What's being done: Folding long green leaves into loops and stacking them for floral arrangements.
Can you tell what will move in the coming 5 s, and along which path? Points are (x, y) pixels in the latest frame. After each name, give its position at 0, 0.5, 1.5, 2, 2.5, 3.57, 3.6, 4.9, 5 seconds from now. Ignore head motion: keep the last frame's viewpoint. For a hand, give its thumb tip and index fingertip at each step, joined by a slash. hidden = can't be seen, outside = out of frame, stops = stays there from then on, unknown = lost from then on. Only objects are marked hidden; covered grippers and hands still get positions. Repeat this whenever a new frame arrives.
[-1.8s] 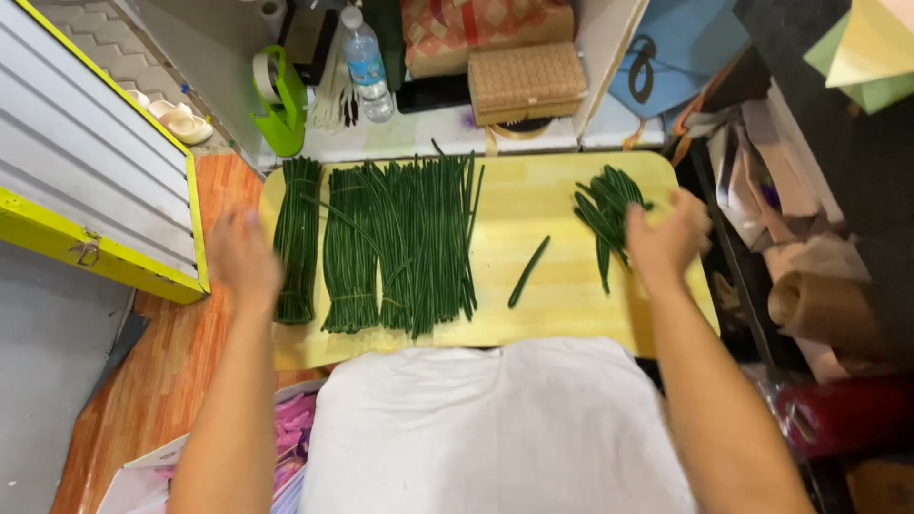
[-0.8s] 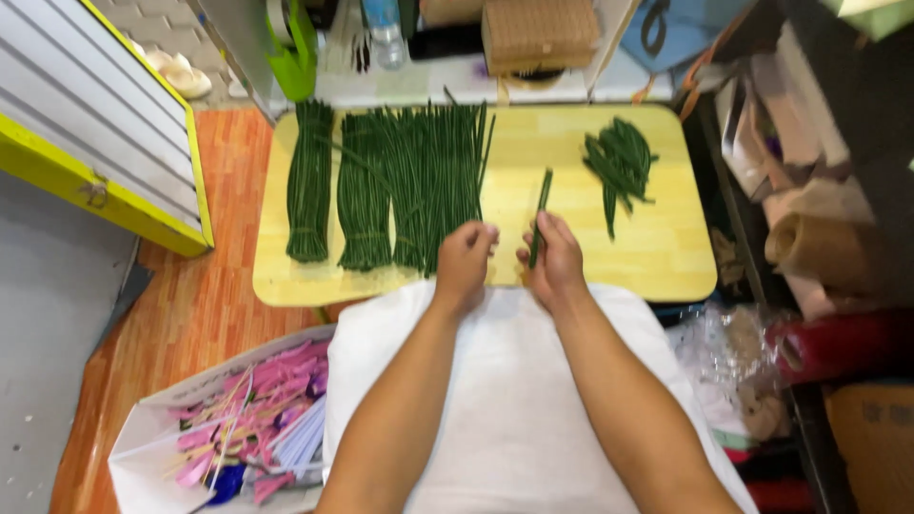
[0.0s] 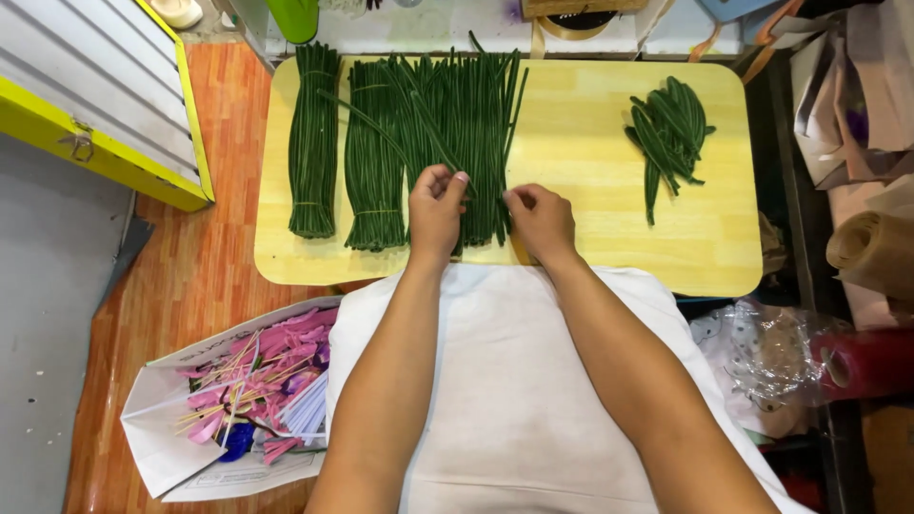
folded green pipe-cleaner leaf: (440, 140) (444, 145) (470, 160) (520, 188) (489, 188) (524, 217) (524, 218) (611, 206) (611, 205)
left hand: (462, 176)/(457, 174) (467, 181)/(464, 179) (488, 180)/(485, 176) (505, 191)/(442, 133) (465, 171)/(479, 163) (523, 211)/(525, 229) (522, 211)/(524, 230) (568, 236)/(564, 215) (569, 233)/(565, 219)
right hand: (506, 196)/(510, 194) (524, 182)/(515, 166) (512, 192)/(507, 189) (513, 194)/(506, 177) (535, 226)/(529, 202) (514, 195)/(513, 177) (514, 195)/(513, 179) (732, 153)/(701, 149) (729, 154)/(698, 150)

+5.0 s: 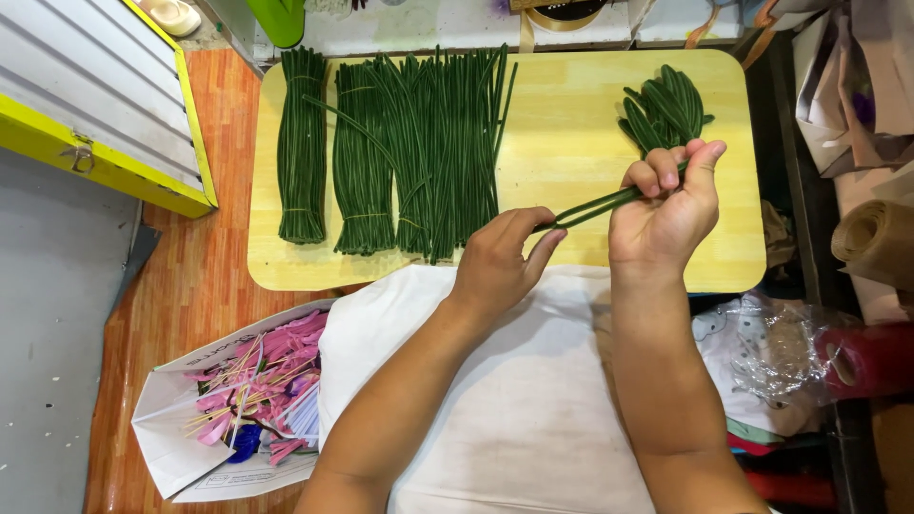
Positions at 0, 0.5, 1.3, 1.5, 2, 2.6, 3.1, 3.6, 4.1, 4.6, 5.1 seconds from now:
folded green pipe-cleaner leaf: (603, 203) (581, 175) (526, 245) (534, 241) (531, 246) (522, 239) (532, 251) (523, 227) (533, 235) (528, 242) (526, 235)
left hand: (560, 232)/(555, 219) (523, 208)/(522, 203) (516, 259)/(525, 231) (527, 247)/(533, 234) (520, 242)/(534, 254) (510, 224)/(534, 232) (521, 244)/(533, 249) (516, 229)/(522, 240) (517, 229)/(531, 231) (521, 235)/(524, 234) (504, 217)/(507, 223)
right hand: (726, 146)/(693, 143) (679, 126)/(690, 126) (532, 229)/(536, 235) (544, 226)/(546, 234) (542, 240)/(546, 247) (536, 231)/(528, 245) (542, 245)/(535, 258) (539, 226)/(537, 243) (550, 235)/(539, 247) (538, 234)/(526, 247) (537, 230)/(532, 246)

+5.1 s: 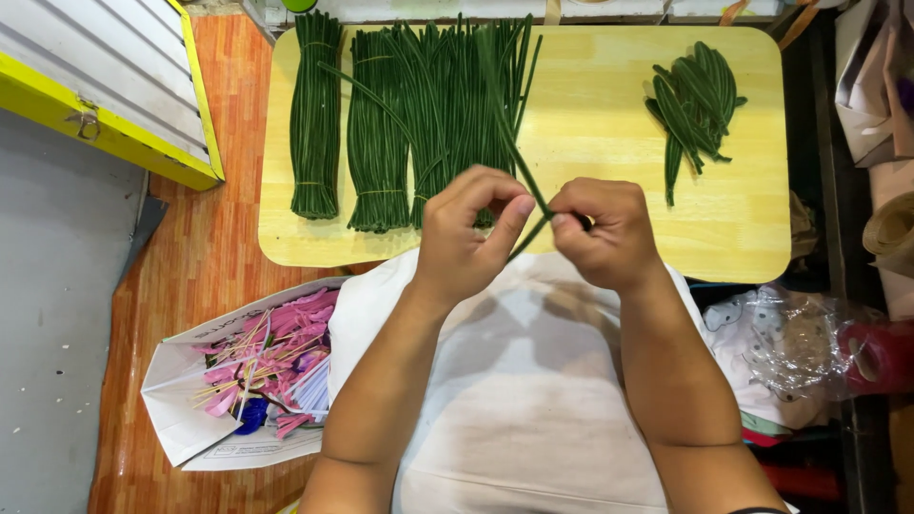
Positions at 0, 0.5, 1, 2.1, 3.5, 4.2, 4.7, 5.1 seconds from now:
folded green pipe-cleaner leaf: (547, 214) (531, 216) (540, 256) (514, 184) (542, 242) (492, 192) (486, 174) (483, 175)
left hand: (526, 195)/(529, 201) (532, 218)/(525, 220) (522, 231)/(516, 242) (503, 177)/(503, 171) (500, 185)/(510, 174) (440, 150)/(449, 142) (432, 144)/(430, 131) (428, 142)/(409, 128)
right hand: (558, 210)/(552, 227) (543, 216)/(546, 232) (521, 199)/(522, 211) (524, 181)/(515, 183) (516, 205)/(503, 210) (522, 201)/(508, 198) (518, 182)/(505, 185) (505, 188)/(496, 191)

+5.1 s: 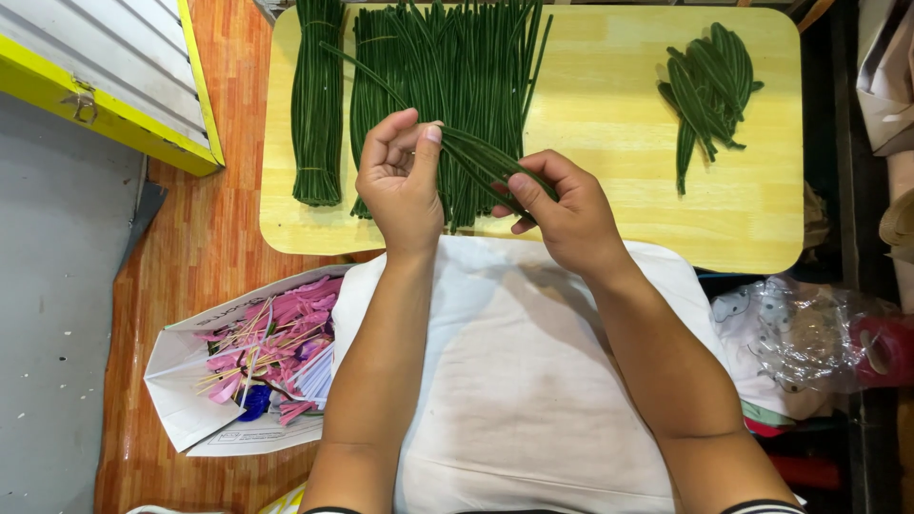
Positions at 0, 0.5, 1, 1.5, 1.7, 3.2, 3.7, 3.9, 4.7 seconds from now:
folded green pipe-cleaner leaf: (488, 163) (479, 163) (485, 160) (494, 157) (484, 158) (461, 160) (507, 103) (486, 109) (478, 119)
left hand: (432, 128)/(413, 113) (417, 127)/(401, 120) (429, 128)/(418, 120) (441, 129)/(434, 121) (429, 127)/(420, 118) (402, 123)/(389, 118) (550, 231)/(565, 149) (500, 206)/(550, 132) (484, 216)/(547, 126)
right hand: (512, 177)/(502, 180) (508, 191)/(500, 190) (511, 183)/(503, 180) (522, 172)/(519, 177) (519, 171)/(505, 195) (510, 191)/(499, 193) (546, 152)/(532, 172) (541, 165)/(527, 167) (540, 163)/(552, 141)

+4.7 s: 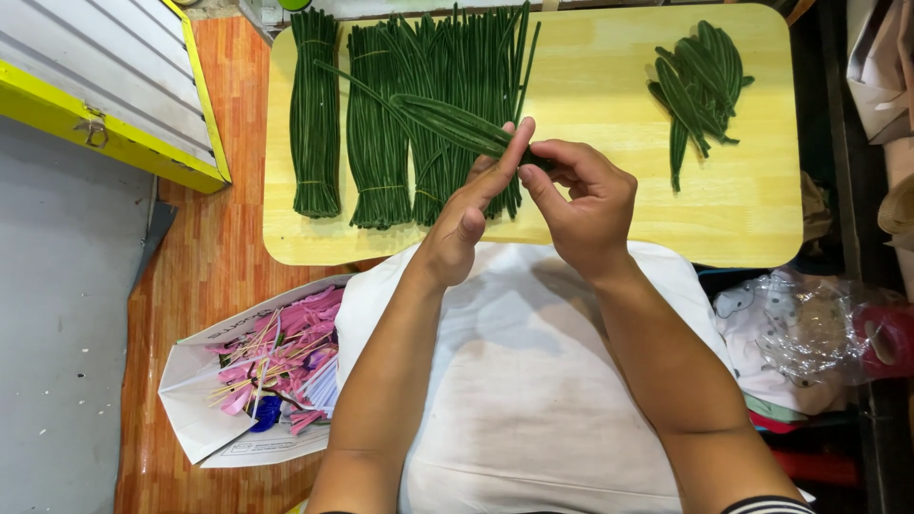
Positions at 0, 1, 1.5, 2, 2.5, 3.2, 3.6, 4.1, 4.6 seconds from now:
folded green pipe-cleaner leaf: (461, 127) (463, 183) (467, 182) (474, 186) (463, 173) (478, 181) (481, 185) (469, 185) (472, 190)
left hand: (468, 220)/(529, 131) (487, 192)/(491, 195) (487, 185)/(491, 192) (506, 186)/(505, 193) (483, 169)/(487, 173) (496, 173)/(505, 183) (506, 190)/(508, 194) (496, 192)/(500, 197) (493, 196)/(495, 208)
right hand: (526, 167)/(536, 145) (500, 188)/(496, 188) (516, 183)/(516, 181) (529, 186)/(531, 188) (497, 180)/(498, 186) (511, 179)/(507, 182) (512, 186)/(520, 189) (507, 183)/(502, 181) (507, 201)/(506, 194)

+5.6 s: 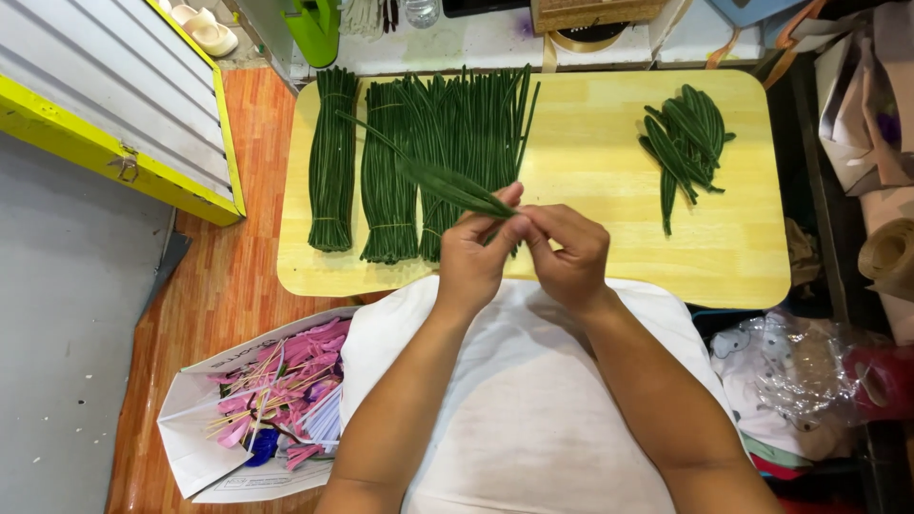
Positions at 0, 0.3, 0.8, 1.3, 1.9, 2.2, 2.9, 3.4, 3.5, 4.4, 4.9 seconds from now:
folded green pipe-cleaner leaf: (457, 188) (520, 170) (463, 210) (486, 213) (480, 236) (486, 232) (494, 229) (494, 199) (481, 207) (672, 151) (672, 151)
left hand: (529, 220)/(520, 192) (523, 222)/(537, 213) (498, 214)/(501, 203) (406, 186)/(430, 148) (520, 259)/(516, 240) (488, 246)/(478, 229) (452, 230)/(452, 212) (501, 238)/(476, 171) (511, 225)/(498, 185) (491, 239)/(488, 222) (502, 249)/(500, 223)
right hand: (513, 217)/(513, 211) (503, 239)/(502, 264) (514, 252)/(541, 276) (540, 243)/(563, 263) (537, 251)/(562, 269) (546, 244)/(570, 260) (552, 239)/(575, 253) (545, 227)/(564, 247) (531, 233)/(548, 252) (597, 184)/(609, 167) (525, 197)/(528, 196)

